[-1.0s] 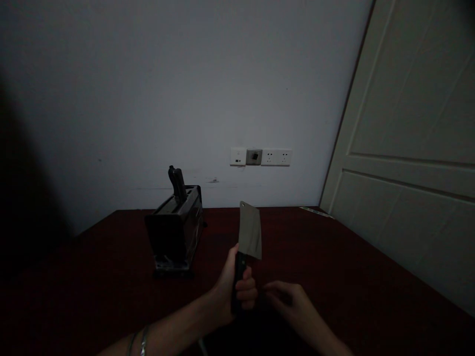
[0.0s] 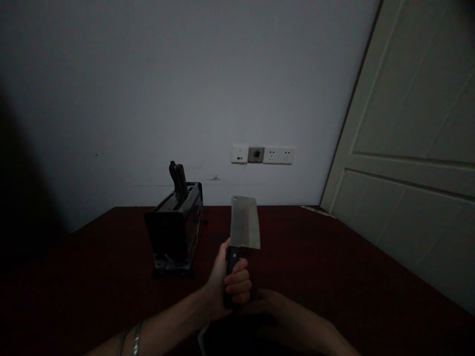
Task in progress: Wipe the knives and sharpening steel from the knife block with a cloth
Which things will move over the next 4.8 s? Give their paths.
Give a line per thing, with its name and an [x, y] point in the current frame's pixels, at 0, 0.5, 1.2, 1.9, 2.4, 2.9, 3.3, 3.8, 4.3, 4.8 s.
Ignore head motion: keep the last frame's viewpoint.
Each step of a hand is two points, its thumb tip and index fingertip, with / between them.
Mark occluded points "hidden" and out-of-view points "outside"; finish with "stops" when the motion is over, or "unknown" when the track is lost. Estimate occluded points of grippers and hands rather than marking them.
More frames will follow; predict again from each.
steel cleaver with black handle: [241, 239] [240, 241] [239, 240] [240, 249] [242, 255] [238, 254] [236, 256] [242, 259] [236, 255] [238, 249]
black and white cloth: [247, 325] [250, 318] [263, 310] [279, 231] [248, 214] [239, 232] [238, 237] [243, 218] [243, 235] [254, 217]
left hand: [231, 242]/[231, 270] [230, 243]/[230, 272] [230, 243]/[229, 271] [231, 249]/[228, 283] [234, 256]/[230, 290] [229, 254]/[227, 291] [229, 256]/[229, 291] [232, 259]/[231, 300] [228, 254]/[229, 293] [229, 253]/[227, 292]

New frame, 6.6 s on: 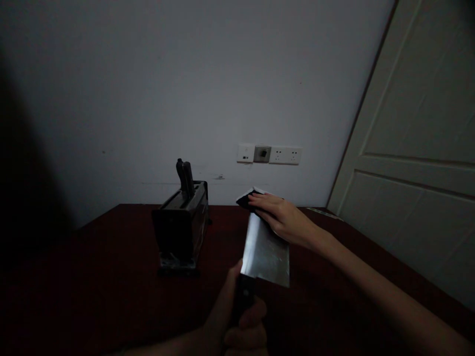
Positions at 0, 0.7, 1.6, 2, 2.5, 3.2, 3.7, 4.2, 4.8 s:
steel cleaver with black handle: [260, 264] [250, 260] [240, 244] [242, 231] [248, 246] [246, 251] [252, 218] stops
black and white cloth: [257, 202] [253, 238] [255, 235] [256, 242] [279, 218] [257, 234] [248, 238] [252, 241] [252, 241]
left hand: [249, 266]/[238, 327] [243, 260]/[237, 312] [233, 247]/[231, 290] [231, 244]/[231, 284] [239, 252]/[235, 296] [241, 254]/[234, 301] [240, 259]/[233, 309] [241, 257]/[231, 309] [236, 257]/[235, 310]
right hand: [259, 213]/[246, 204] [263, 257]/[244, 243] [269, 256]/[250, 239] [269, 252]/[250, 244] [285, 194]/[277, 196] [260, 242]/[246, 241] [252, 262]/[236, 257] [253, 266]/[248, 269] [249, 263]/[247, 267]

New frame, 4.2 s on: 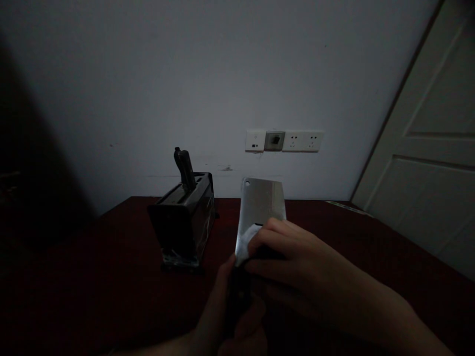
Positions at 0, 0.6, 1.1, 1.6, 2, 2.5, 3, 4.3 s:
steel cleaver with black handle: [258, 215] [259, 215] [262, 212] [262, 214] [249, 232] [265, 211] [268, 210] [269, 214]
black and white cloth: [256, 246] [255, 247] [256, 246] [255, 249] [268, 241] [257, 246] [253, 252] [259, 256]
left hand: [241, 264]/[227, 332] [237, 262]/[233, 331] [239, 261]/[229, 333] [241, 264]/[230, 338] [241, 256]/[225, 329] [244, 264]/[229, 347] [239, 262]/[228, 353] [240, 265]/[228, 353]
right hand: [255, 281]/[250, 283] [251, 277]/[249, 281] [251, 274]/[253, 280] [250, 277]/[253, 283] [272, 270]/[259, 271] [257, 287]/[248, 283] [247, 278]/[249, 287] [253, 277]/[259, 292]

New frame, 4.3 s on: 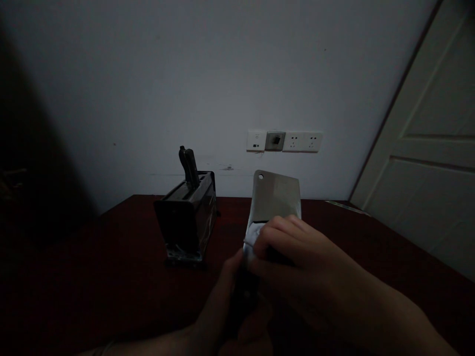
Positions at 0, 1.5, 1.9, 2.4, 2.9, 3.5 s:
steel cleaver with black handle: [271, 210] [265, 251] [263, 241] [254, 234] [255, 227] [257, 230]
black and white cloth: [262, 246] [282, 221] [279, 224] [277, 239] [288, 240] [313, 225]
left hand: [244, 256]/[234, 332] [249, 259]/[240, 326] [275, 299]/[259, 306] [257, 269]/[259, 305] [271, 271]/[269, 278] [272, 271]/[262, 278]
right hand: [257, 265]/[262, 278] [278, 239]/[266, 224] [280, 234]/[267, 225] [273, 245]/[260, 242] [273, 257]/[262, 248] [302, 234]/[290, 224]

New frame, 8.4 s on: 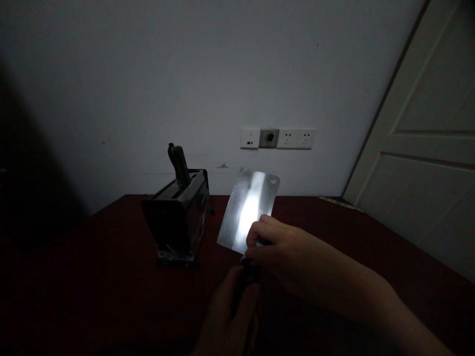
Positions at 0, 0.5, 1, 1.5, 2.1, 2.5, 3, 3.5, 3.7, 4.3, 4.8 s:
steel cleaver with black handle: [245, 231] [247, 236] [239, 225] [237, 232] [238, 234] [239, 235] [240, 239] [245, 244] [246, 242] [249, 242] [245, 243]
black and white cloth: [260, 247] [272, 259] [285, 272] [272, 307] [274, 330] [279, 327] stops
left hand: [258, 290]/[258, 287] [261, 280]/[264, 287] [253, 271]/[255, 283] [249, 268]/[251, 287] [250, 270]/[252, 290] [250, 268]/[252, 288] [249, 268]/[255, 293] [250, 279]/[254, 279] [250, 278]/[256, 277] [219, 281]/[233, 292] outside

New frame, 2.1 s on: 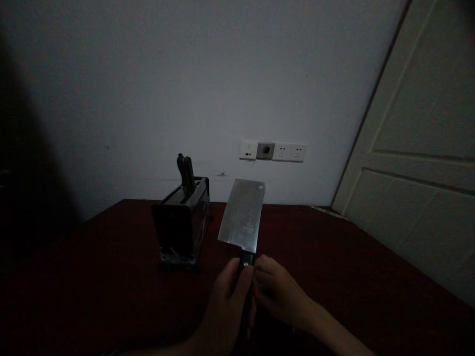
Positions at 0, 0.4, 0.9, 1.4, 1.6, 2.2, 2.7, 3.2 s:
steel cleaver with black handle: [243, 235] [243, 236] [244, 240] [248, 244] [249, 243] [252, 242] [249, 243] hidden
left hand: [254, 265]/[255, 283] [253, 263]/[255, 282] [253, 263]/[257, 286] [254, 273]/[256, 276] [254, 272]/[257, 274] [231, 270]/[241, 280] [265, 321]/[305, 343] [246, 281]/[302, 290]
right hand: [251, 288]/[247, 290] [257, 246]/[262, 264] [246, 256]/[254, 272] [246, 259]/[250, 276] [248, 257]/[250, 274] [252, 249]/[258, 269] [254, 251]/[258, 268] [270, 237]/[273, 279]

